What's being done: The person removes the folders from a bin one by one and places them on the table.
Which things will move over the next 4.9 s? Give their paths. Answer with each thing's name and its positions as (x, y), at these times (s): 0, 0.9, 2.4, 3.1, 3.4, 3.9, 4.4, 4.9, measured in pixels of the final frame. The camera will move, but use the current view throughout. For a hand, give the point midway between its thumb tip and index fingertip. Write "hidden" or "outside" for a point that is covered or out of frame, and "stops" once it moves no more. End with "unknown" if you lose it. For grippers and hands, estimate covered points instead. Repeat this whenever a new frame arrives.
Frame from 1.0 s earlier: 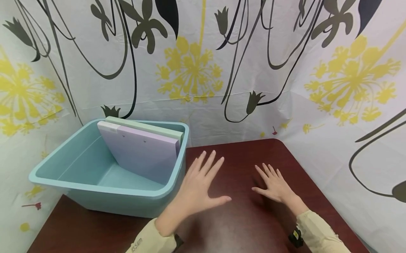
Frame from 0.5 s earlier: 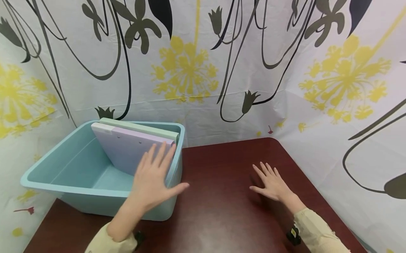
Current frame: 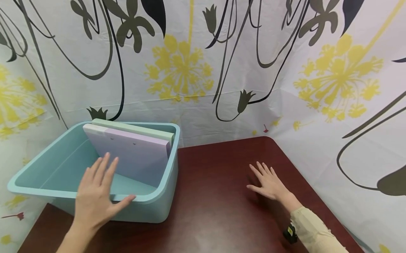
left hand: (129, 177) (50, 187) (40, 190) stops
right hand: (253, 175) (248, 174) (188, 142) (170, 142) (163, 142) (160, 143) (155, 146) (155, 141)

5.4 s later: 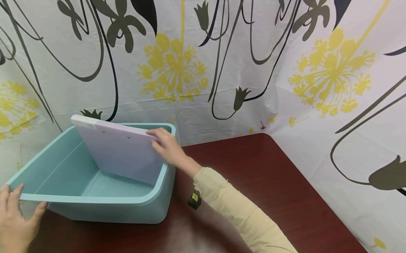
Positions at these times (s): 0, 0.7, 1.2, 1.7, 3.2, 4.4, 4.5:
lilac folder: (121, 149) (117, 131) (123, 118) (131, 108) (175, 93) (214, 115) (215, 118)
right hand: (152, 137) (161, 125) (174, 122) (186, 121) (237, 119) (266, 139) (266, 141)

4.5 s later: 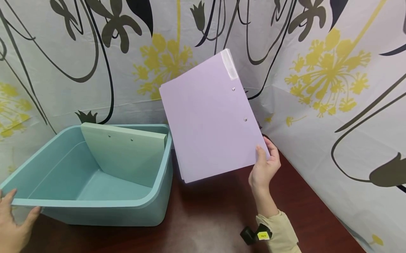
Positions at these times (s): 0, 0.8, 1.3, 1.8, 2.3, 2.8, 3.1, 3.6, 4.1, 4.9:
lilac folder: (213, 118) (214, 140) (214, 153) (211, 161) (209, 168) (207, 172) (207, 174) stops
right hand: (264, 141) (260, 155) (257, 164) (251, 170) (247, 175) (245, 179) (245, 181) (243, 179) (241, 183) (246, 180)

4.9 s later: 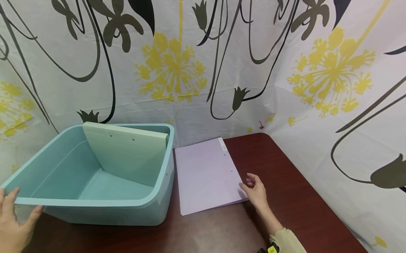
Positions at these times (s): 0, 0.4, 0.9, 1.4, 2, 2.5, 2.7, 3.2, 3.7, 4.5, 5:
right hand: (247, 179) (245, 175) (237, 167) (228, 157) (215, 143) (203, 136) (197, 135) (187, 135) (176, 135) (164, 136) (157, 136)

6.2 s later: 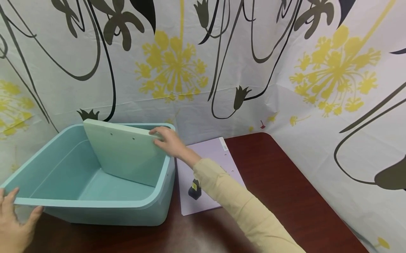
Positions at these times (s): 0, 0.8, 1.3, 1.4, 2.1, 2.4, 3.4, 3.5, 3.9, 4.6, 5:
mint green folder: (127, 153) (123, 124) (132, 98) (133, 96) (154, 87) (168, 85) (212, 91) (215, 92) (229, 101) (245, 120) (250, 128)
right hand: (154, 137) (164, 117) (185, 108) (189, 107) (214, 107) (226, 108) (265, 114) (268, 115) (279, 122) (294, 136) (297, 142)

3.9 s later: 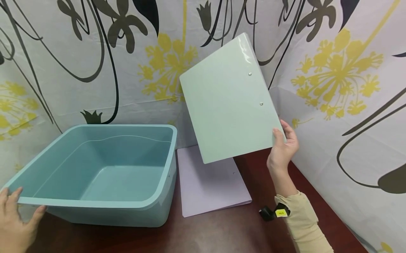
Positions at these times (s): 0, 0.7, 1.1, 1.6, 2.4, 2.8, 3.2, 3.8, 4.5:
mint green folder: (230, 103) (246, 122) (252, 130) (256, 140) (262, 154) (264, 159) (261, 161) (256, 165) (256, 167)
right hand: (280, 124) (295, 138) (299, 144) (302, 152) (304, 161) (306, 164) (304, 166) (299, 168) (298, 173)

